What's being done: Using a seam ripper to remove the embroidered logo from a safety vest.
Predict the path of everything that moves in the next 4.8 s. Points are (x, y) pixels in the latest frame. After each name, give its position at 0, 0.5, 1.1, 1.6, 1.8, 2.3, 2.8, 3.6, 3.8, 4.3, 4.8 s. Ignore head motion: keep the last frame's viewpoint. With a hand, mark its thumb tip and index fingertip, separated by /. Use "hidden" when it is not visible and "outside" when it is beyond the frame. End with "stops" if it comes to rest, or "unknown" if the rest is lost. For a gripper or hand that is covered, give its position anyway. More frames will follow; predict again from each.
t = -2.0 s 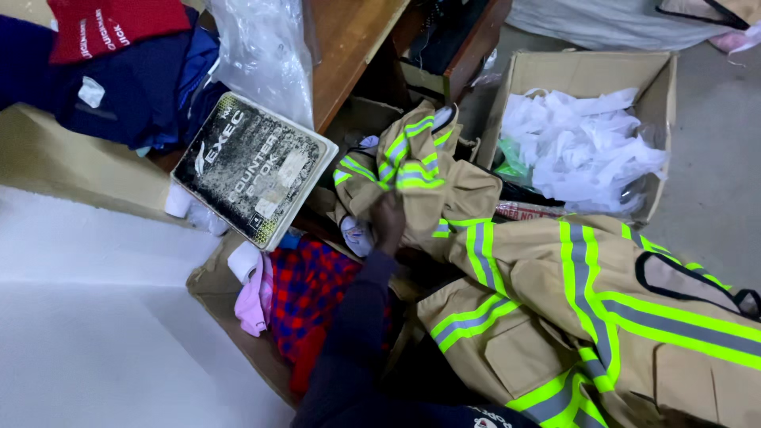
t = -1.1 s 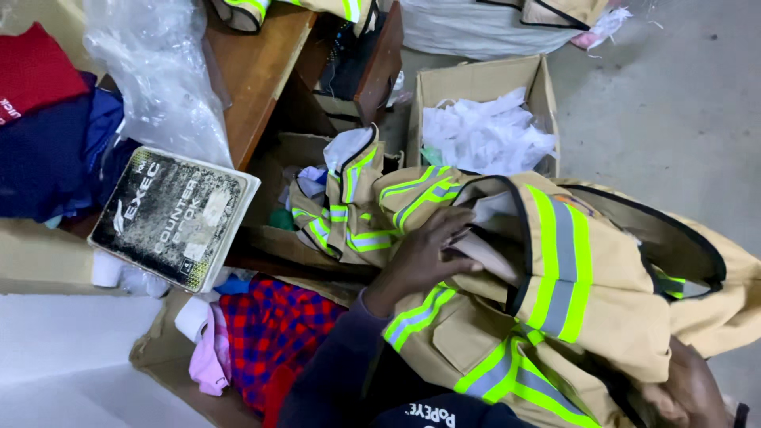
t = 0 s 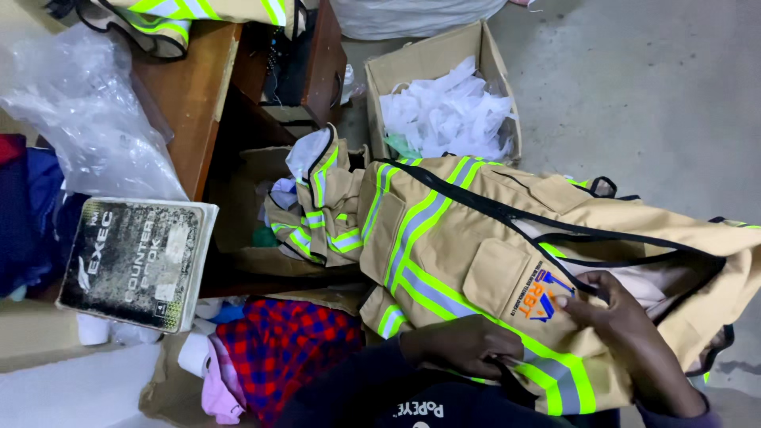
left hand: (504, 376)/(504, 365) (536, 307)/(529, 258) (524, 301)/(539, 276) (526, 297)/(538, 274) (532, 289)/(543, 270) (528, 289)/(542, 273) (526, 292)/(537, 271) (525, 298)/(540, 276) (524, 297)/(540, 279) (529, 292)/(538, 279) (527, 289)/(539, 278)
right hand: (559, 298)/(573, 281) (579, 324)/(586, 310) (581, 323)/(592, 311) (579, 325)/(589, 320) (577, 331)/(583, 310) (568, 337)/(575, 324) (566, 335)/(571, 326) (573, 329)/(581, 306) (574, 328)/(584, 308) (573, 325)/(582, 319) (568, 332)/(572, 324)

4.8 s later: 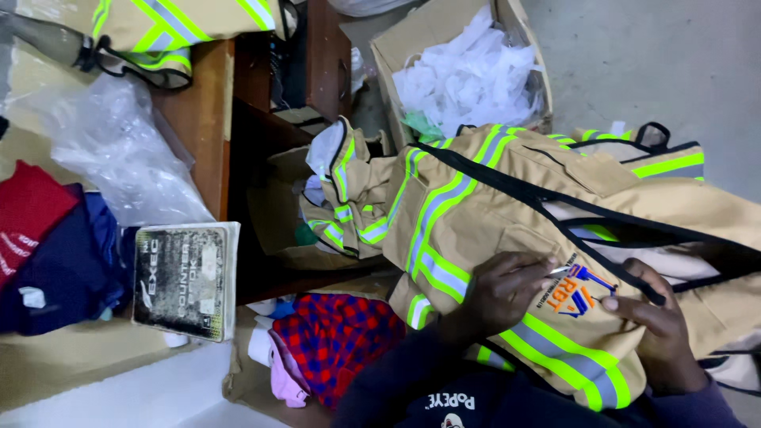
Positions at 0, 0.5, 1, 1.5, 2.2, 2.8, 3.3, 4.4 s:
right hand: (608, 313)/(610, 304) (606, 312)/(611, 302) (604, 318)/(614, 302) (600, 313)/(609, 298) (612, 310)/(628, 292) stops

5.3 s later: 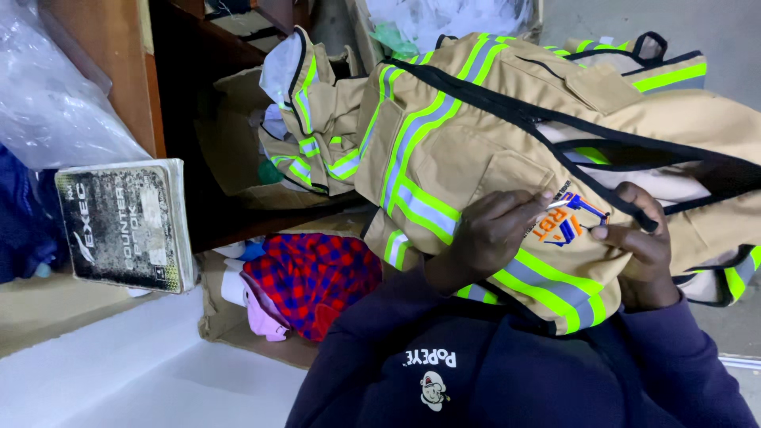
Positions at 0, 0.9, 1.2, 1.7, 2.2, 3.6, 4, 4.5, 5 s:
left hand: (541, 214)/(551, 193) (546, 219)/(552, 188) (540, 215)/(564, 202) (540, 216)/(548, 190) (538, 215)/(546, 191) (545, 229)/(557, 207) (538, 224)/(538, 193) (543, 227)/(544, 197) (537, 223)/(543, 199)
right hand: (597, 235)/(618, 214) (605, 225)/(621, 215) (617, 218)/(618, 201) (617, 223)/(618, 214) (619, 221)/(620, 210) stops

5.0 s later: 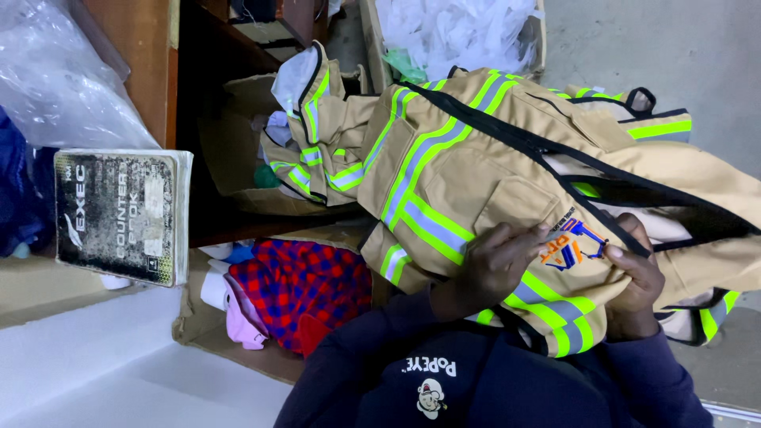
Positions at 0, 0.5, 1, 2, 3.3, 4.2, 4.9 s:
small metal seam ripper: (548, 237) (552, 226) (558, 224) (530, 236) (541, 229) (523, 249) (525, 253)
left hand: (538, 247)/(546, 224) (541, 235)/(551, 211) (541, 235)/(556, 211) (517, 242)/(528, 222) (528, 239)/(538, 221) (514, 257)/(522, 241) (515, 259)/(525, 240)
right hand: (618, 251)/(619, 248) (621, 256)/(620, 250) (615, 251)/(611, 240) (602, 262)/(614, 242) (616, 235)/(600, 205) (611, 231)/(566, 221) (610, 230)/(573, 224)

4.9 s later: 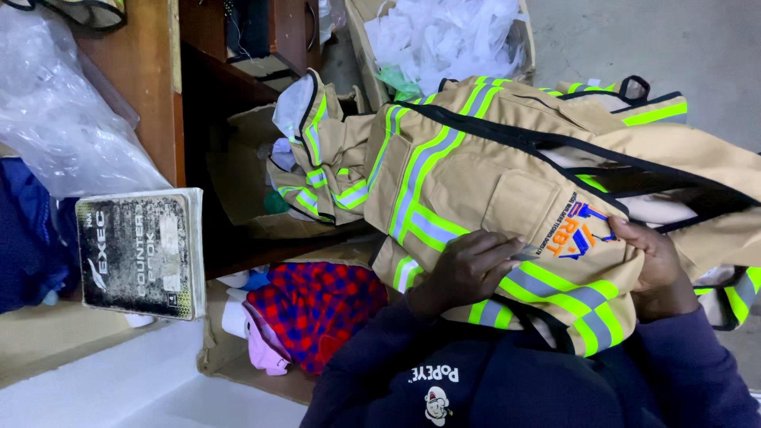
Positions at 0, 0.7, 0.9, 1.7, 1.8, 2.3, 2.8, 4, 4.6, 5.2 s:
small metal seam ripper: (526, 253) (529, 250) (530, 247) (529, 252) (531, 253) (531, 251) (547, 252) (540, 248) (555, 257) (555, 256)
left hand: (517, 260)/(524, 240) (515, 255)/(526, 240) (519, 254)/(527, 237) (517, 261)/(528, 240) (519, 262)/(529, 242) (519, 256)/(528, 239) (540, 264)/(546, 240) (530, 255)/(538, 236) (546, 271)/(550, 247) (554, 273)/(547, 252)
right hand: (613, 222)/(576, 219) (613, 222)/(574, 215) (613, 224)/(576, 218) (614, 224)/(581, 218) (616, 224)/(579, 213) (612, 225)/(579, 220) (603, 259)/(611, 228) (597, 227)/(564, 219) (600, 227)/(561, 219) (598, 227)/(569, 220)

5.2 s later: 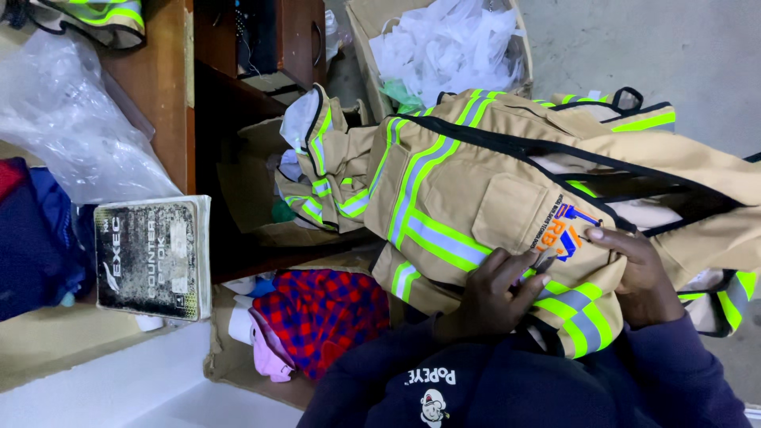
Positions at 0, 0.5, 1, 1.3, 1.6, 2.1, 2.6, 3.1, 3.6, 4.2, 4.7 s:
small metal seam ripper: (543, 260) (551, 268) (551, 259) (532, 259) (551, 245) (518, 245) (536, 240) (534, 243) (533, 242) (541, 242) (545, 244)
left hand: (543, 277)/(536, 256) (554, 282)/(545, 258) (549, 274)/(556, 252) (530, 272)/(521, 250) (560, 260)/(556, 236) (506, 248)/(521, 242) (517, 253)/(537, 230) (525, 246)/(544, 231) (522, 240)/(542, 231) (527, 243)/(545, 225) (530, 243)/(548, 234)
right hand: (589, 233)/(562, 227) (590, 235)/(549, 232) (589, 237)/(562, 227) (589, 237)/(557, 216) (586, 240)/(554, 222) (586, 240)/(552, 220) (585, 243)/(553, 220) (588, 244)/(558, 223) (591, 241)/(564, 208) (603, 233)/(569, 212) (611, 230)/(574, 206)

